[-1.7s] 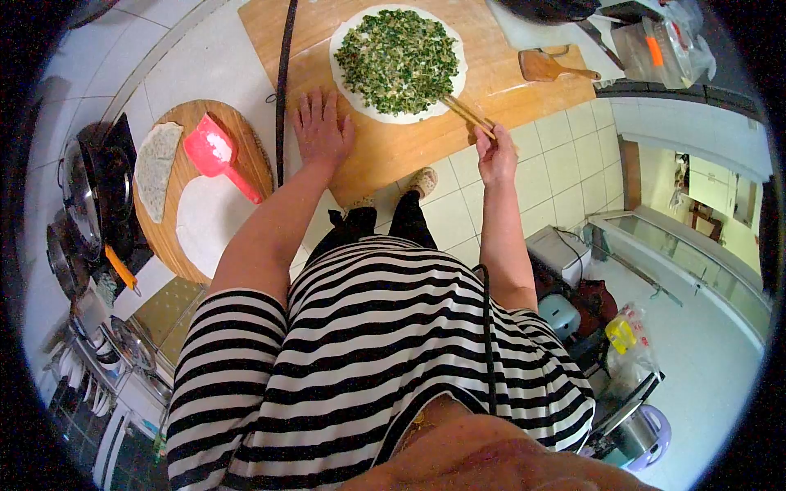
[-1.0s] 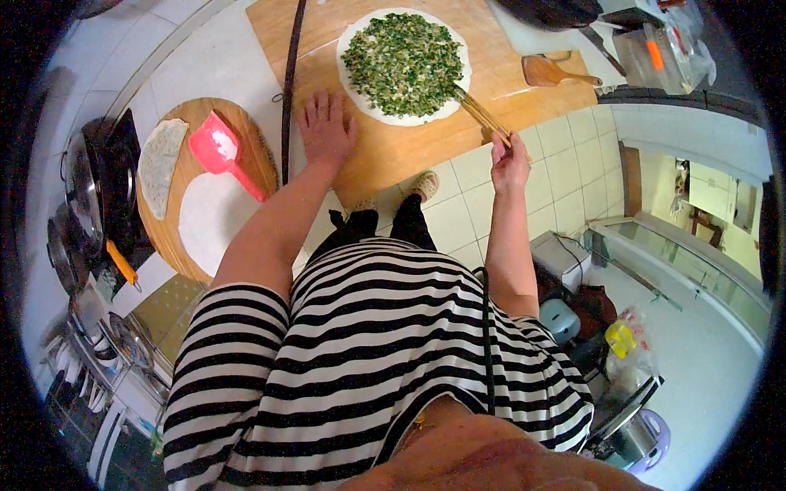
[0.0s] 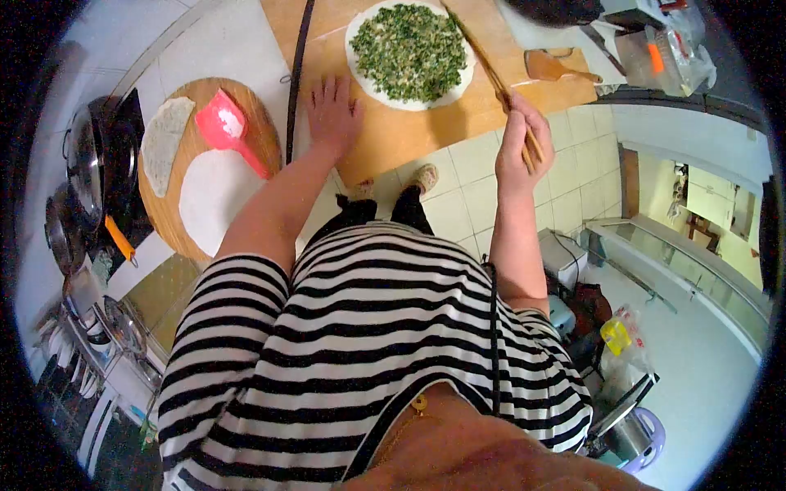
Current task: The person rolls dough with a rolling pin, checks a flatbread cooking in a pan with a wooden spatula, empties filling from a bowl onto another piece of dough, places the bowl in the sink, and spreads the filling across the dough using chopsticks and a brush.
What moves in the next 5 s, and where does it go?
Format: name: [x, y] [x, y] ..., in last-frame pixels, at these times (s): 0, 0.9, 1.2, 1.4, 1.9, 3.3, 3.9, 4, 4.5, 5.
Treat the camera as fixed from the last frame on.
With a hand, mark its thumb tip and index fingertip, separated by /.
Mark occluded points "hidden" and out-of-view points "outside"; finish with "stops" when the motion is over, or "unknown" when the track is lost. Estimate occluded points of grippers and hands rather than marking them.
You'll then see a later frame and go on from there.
wooden chopstick: [496, 87] [492, 96] [477, 88] [466, 70] [438, 85] [389, 66] [416, 86] [429, 91] [429, 88] [414, 84]
wooden chopstick: [500, 85] [496, 92] [480, 87] [470, 68] [448, 92] [466, 100] [465, 96] [464, 98] [458, 84] [466, 94]
left hand: [356, 99]/[345, 73] [418, 93]/[414, 88] [441, 107]/[436, 101] [433, 71]/[420, 71] [437, 72]/[447, 84] [371, 78]/[378, 70] [382, 105]/[391, 92] [388, 110]/[397, 96] [385, 107]/[395, 96] [377, 101]/[387, 89]
right hand: [506, 103]/[504, 94] [517, 104]/[512, 97] [482, 90]/[480, 80] [481, 82]/[480, 73] [449, 108]/[445, 89] [479, 115]/[476, 117] [472, 106]/[469, 110] [468, 105]/[467, 108] [471, 99]/[463, 104] [480, 106]/[463, 108]

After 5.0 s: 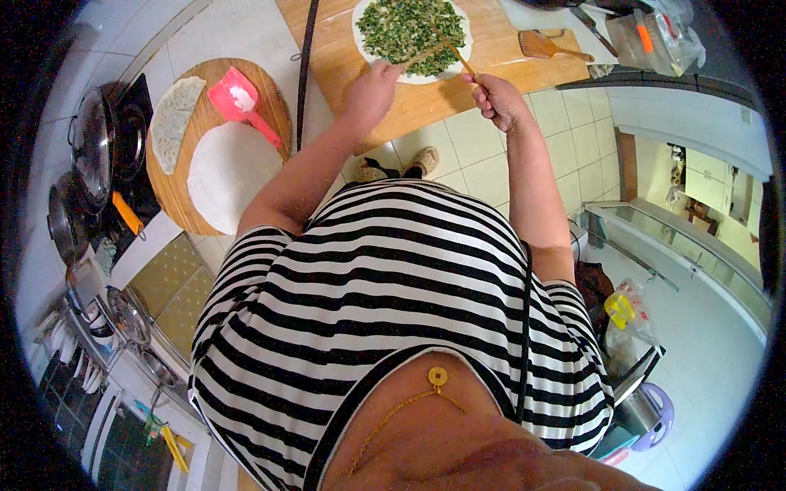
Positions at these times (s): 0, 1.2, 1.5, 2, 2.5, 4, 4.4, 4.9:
wooden chopstick: [418, 58] [384, 50] [384, 44] [385, 42] [381, 46] [381, 45] stops
wooden chopstick: [465, 64] [432, 64] [451, 59] [437, 54] [419, 68] [444, 64] [447, 66] [459, 52]
left hand: [384, 73]/[393, 62] [367, 60]/[368, 55] [361, 59]/[364, 53] [358, 58]/[361, 51] [355, 57]/[359, 52] [354, 59]/[359, 54] [358, 59]/[358, 55] [352, 56]/[357, 52]
right hand: [479, 75]/[463, 77] [454, 94]/[452, 78] [462, 86]/[461, 72] [453, 88]/[451, 72] [443, 91]/[440, 74] [460, 90]/[459, 74] [458, 94]/[456, 75] [468, 86]/[469, 71]

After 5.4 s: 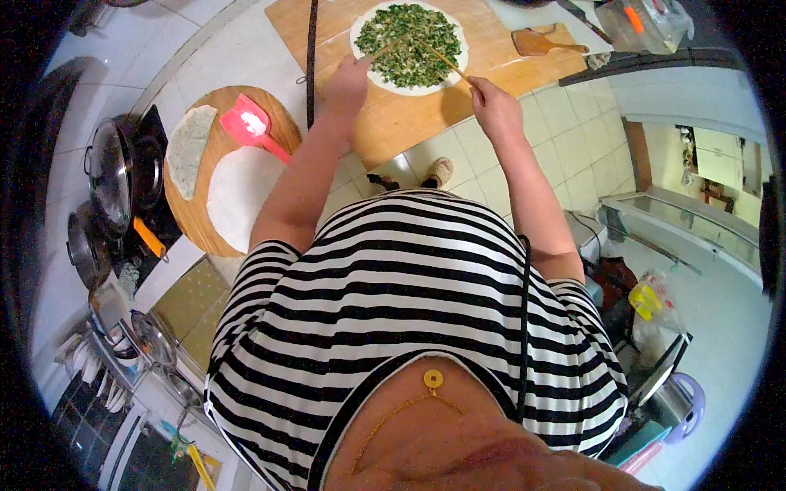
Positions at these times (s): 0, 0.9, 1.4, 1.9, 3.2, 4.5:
wooden chopstick: [383, 54] [392, 61] [409, 49] [395, 61] [381, 63] [394, 47]
wooden chopstick: [452, 66] [462, 71] [419, 48] [398, 62] [385, 63] [399, 49]
left hand: [366, 70]/[375, 58] [377, 83]/[377, 76] [425, 68]/[428, 78] [409, 79]/[411, 85] [383, 82]/[373, 74] [395, 72]/[391, 72]
right hand: [471, 86]/[471, 77] [478, 90]/[470, 98] [453, 66]/[453, 74] outside [418, 117]/[416, 113] [431, 63]/[432, 60]

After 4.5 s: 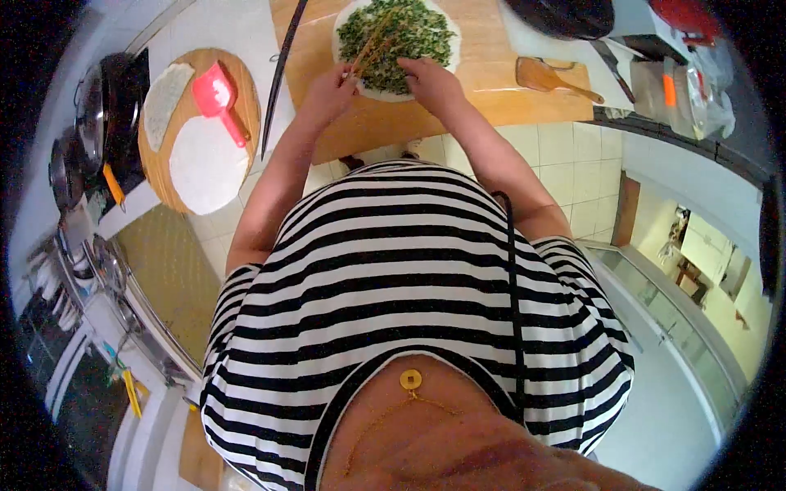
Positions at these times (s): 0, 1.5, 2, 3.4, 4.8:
wooden chopstick: [366, 49] hidden [467, 286] [348, 95] [333, 90]
wooden chopstick: [371, 52] hidden [466, 287] [354, 100] [337, 93]
long brown bristle brush: hidden [385, 475] [383, 465] [462, 319] [419, 107]
left hand: [356, 78]/[357, 75] [432, 212]/[440, 204] [434, 294]/[441, 282] [332, 121]/[332, 125] [320, 105]/[313, 100]
right hand: [401, 74]/[406, 70] [417, 425]/[420, 428] [377, 452]/[371, 457] [471, 273]/[509, 261] [443, 118]/[415, 84]

